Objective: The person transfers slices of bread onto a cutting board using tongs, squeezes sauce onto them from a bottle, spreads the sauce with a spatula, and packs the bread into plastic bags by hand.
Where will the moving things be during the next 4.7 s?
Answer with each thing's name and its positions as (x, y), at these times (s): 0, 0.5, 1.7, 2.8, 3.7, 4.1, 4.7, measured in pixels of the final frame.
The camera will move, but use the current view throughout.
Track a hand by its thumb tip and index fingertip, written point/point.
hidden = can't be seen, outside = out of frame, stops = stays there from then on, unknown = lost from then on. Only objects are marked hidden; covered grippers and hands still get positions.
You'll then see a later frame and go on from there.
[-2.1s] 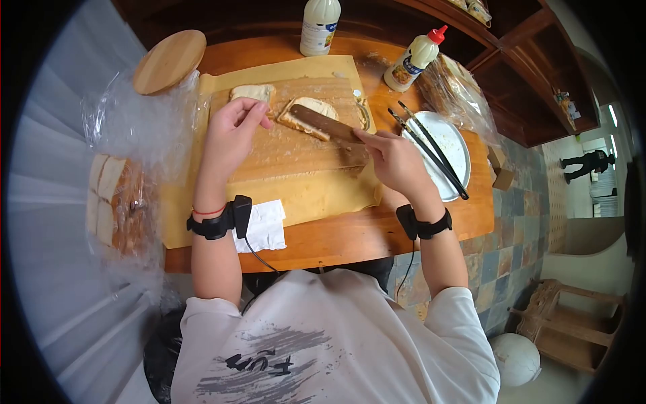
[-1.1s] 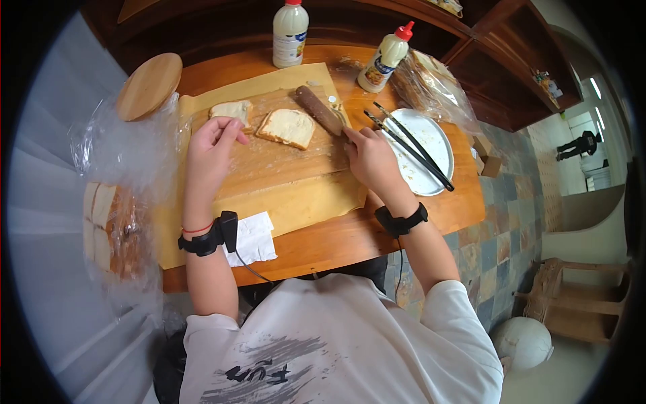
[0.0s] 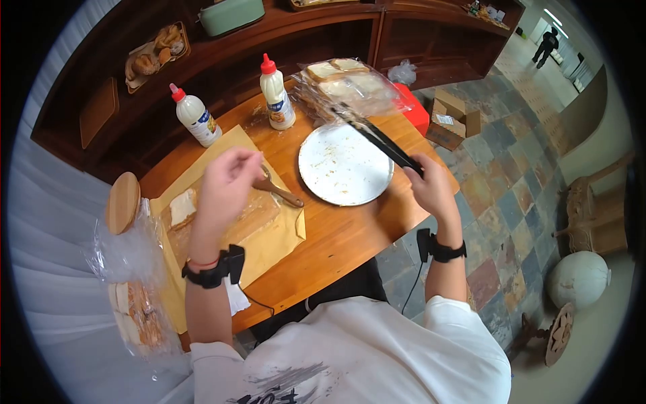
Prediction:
black tongs: (380, 140) (416, 146) (378, 98) (379, 103) (410, 130) (432, 156) (418, 168)
slice of white bread: hidden hidden hidden (364, 75) (374, 86) (398, 108) (360, 121)
left hand: (259, 158)/(261, 161) (359, 101)/(350, 98) (350, 68)/(347, 68) (328, 70)/(324, 81) (321, 73)/(318, 80) (348, 71)/(344, 87) (313, 122)/(313, 138)
right hand: (406, 170)/(409, 163) (438, 173)/(442, 165) (378, 95)/(374, 102) (388, 110)/(385, 115) (425, 140)/(423, 148) (448, 172)/(440, 179) (439, 193)/(428, 199)

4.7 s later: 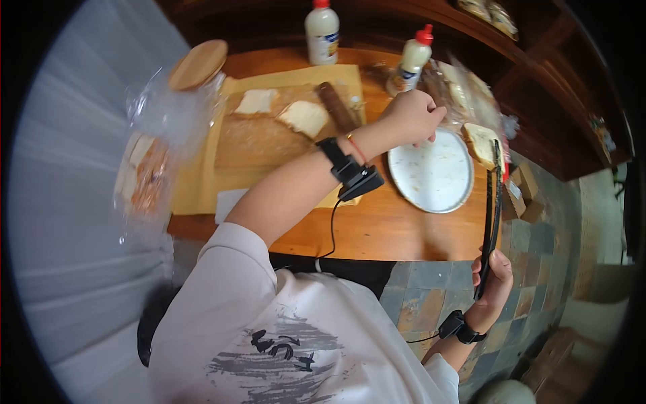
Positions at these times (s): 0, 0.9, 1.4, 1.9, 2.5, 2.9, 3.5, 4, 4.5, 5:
black tongs: (492, 217) (270, 167) (282, 169) (291, 157) (297, 144) (294, 145) (339, 128) (414, 134) (417, 138) (417, 146)
slice of white bread: (482, 144) (229, 139) (234, 143) (239, 143) (252, 139) stops
left hand: (441, 113)/(430, 126) (179, 157)/(186, 167) (184, 154)/(190, 164) unknown
right hand: (494, 251)/(481, 248) (288, 180)/(289, 189) (297, 182)/(301, 192) (309, 170)/(315, 175) (322, 172)/(331, 154) (316, 174)/(327, 160) (360, 164)/(372, 149) (427, 168)/(439, 159) (428, 172)/(441, 173) (400, 57)/(413, 74)

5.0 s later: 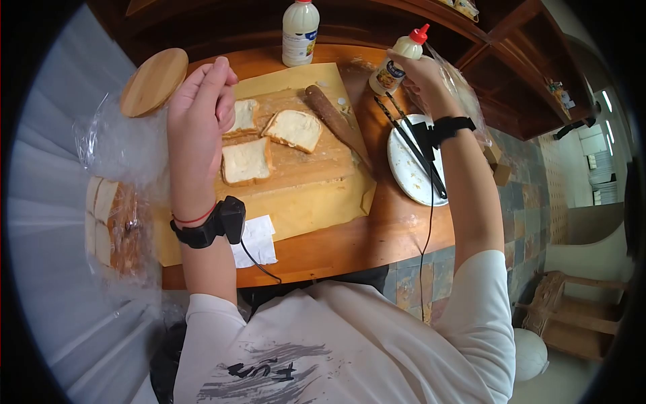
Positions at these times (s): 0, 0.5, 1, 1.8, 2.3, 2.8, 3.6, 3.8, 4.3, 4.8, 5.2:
red-capped sauce bottle with dark blue and yellow label: (397, 63) (386, 57) (289, 111) (240, 94) (242, 98) (243, 100) (247, 98) (245, 97) (242, 100) (252, 94) (235, 90)
left hand: (217, 62)/(228, 81) (227, 66)/(234, 74) (281, 141)/(274, 82) (244, 130)/(231, 83) (248, 130)/(233, 90) (248, 128)/(229, 86) (255, 126)/(240, 92) (253, 127)/(237, 91) (243, 128)/(223, 83) (249, 127)/(233, 86) (240, 87)/(227, 73)
right hand: (389, 55)/(400, 71) (416, 41)/(407, 53) (302, 90)/(283, 104) (235, 134)/(252, 91) (247, 132)/(253, 84) (247, 127)/(252, 84) (254, 125)/(261, 88) (251, 127)/(255, 86) (245, 127)/(246, 85) (252, 125)/(257, 77) (265, 102)/(252, 59)

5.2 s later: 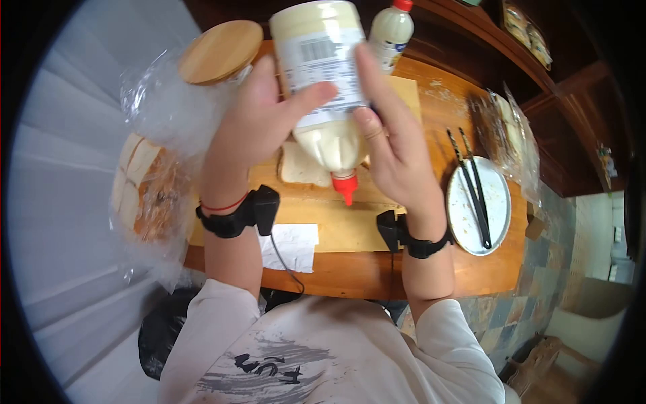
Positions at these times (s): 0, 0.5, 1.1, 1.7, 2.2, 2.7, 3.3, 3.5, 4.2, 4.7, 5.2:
wooden spatula: hidden hidden (424, 151) (424, 151) (408, 154) (408, 151) (330, 193) (347, 192) (352, 204) (355, 204) (332, 191)
red-capped sauce bottle with dark blue and yellow label: (324, 91) (350, 113) (466, 99) (460, 97) (448, 104) stops
left hand: (334, 91)/(316, 67) (316, 53)/(331, 66) (329, 76)/(342, 86) (323, 75)/(332, 86) (262, 55)/(272, 56) (215, 54)/(225, 58) (229, 58)/(247, 59) (230, 59)/(249, 59) (238, 60)/(257, 58) (240, 57)/(258, 59) (262, 63)/(271, 61)
right hand: (357, 116)/(355, 63) (376, 128)/(360, 84) (462, 104)/(472, 102) (461, 108)/(472, 108) (420, 179)/(435, 165) (434, 182)/(437, 164) (381, 218)/(362, 197) (398, 216)/(383, 197) (402, 226)/(388, 211) (412, 219)/(399, 205) (393, 207)/(378, 194)

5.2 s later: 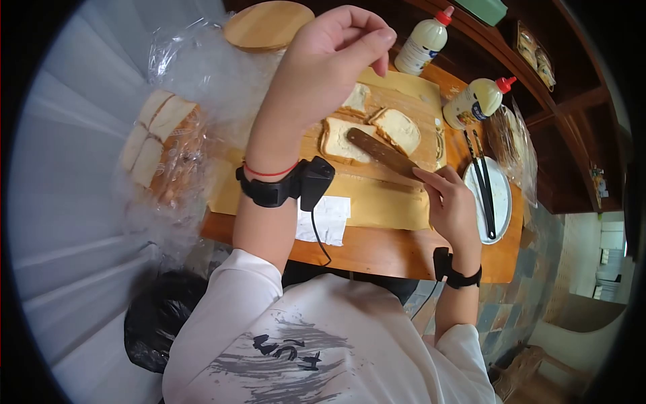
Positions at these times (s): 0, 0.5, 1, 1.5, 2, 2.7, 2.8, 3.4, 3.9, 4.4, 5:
wooden spatula: (391, 158) (281, 88) (209, 104) (317, 83) (399, 113) (434, 130) (436, 131) (429, 133) (418, 135) (415, 134) (423, 132)
left hand: (383, 35)/(382, 36) (437, 73)/(430, 70) (471, 174)/(459, 153) (486, 183)/(473, 163) (480, 248)/(478, 239) (363, 80)/(338, 74) (353, 80)/(332, 75) (326, 77)/(314, 72) (363, 90)/(359, 82) (335, 87)/(331, 80) (326, 83)/(320, 81)
right hand: (428, 184)/(416, 171) (369, 139)/(358, 123) (235, 104)/(229, 101) (329, 89)/(318, 87) (441, 140)/(428, 132) (460, 165)/(448, 153) (461, 166)/(449, 154) (456, 168)/(445, 155) (449, 169)/(437, 157) (447, 169)/(436, 158) (453, 171)/(442, 159)

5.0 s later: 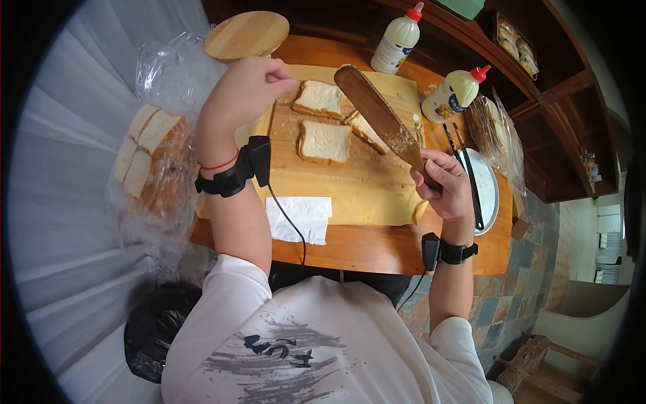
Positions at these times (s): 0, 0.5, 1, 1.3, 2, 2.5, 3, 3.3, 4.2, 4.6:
wooden spatula: (389, 125) (374, 139) (350, 158) (377, 167) (364, 161) (362, 144) (382, 155) (367, 171) (451, 188) (469, 195)
left hand: (296, 88)/(292, 87) (239, 116)/(236, 113) (252, 137)/(253, 148) (245, 150)/(252, 155) (245, 176)/(253, 182) (249, 178)/(254, 183) (245, 176)/(249, 182) (250, 172)/(254, 178) (310, 161)/(321, 166) (351, 158)/(362, 163)
right hand: (429, 163)/(417, 152) (415, 165)/(402, 155) (388, 180)/(377, 164) (415, 191)/(405, 177) (403, 185)/(393, 173) (400, 171)/(391, 158) (414, 181)/(406, 167) (406, 192)/(397, 181) (465, 219)/(463, 207) (477, 226)/(478, 215)

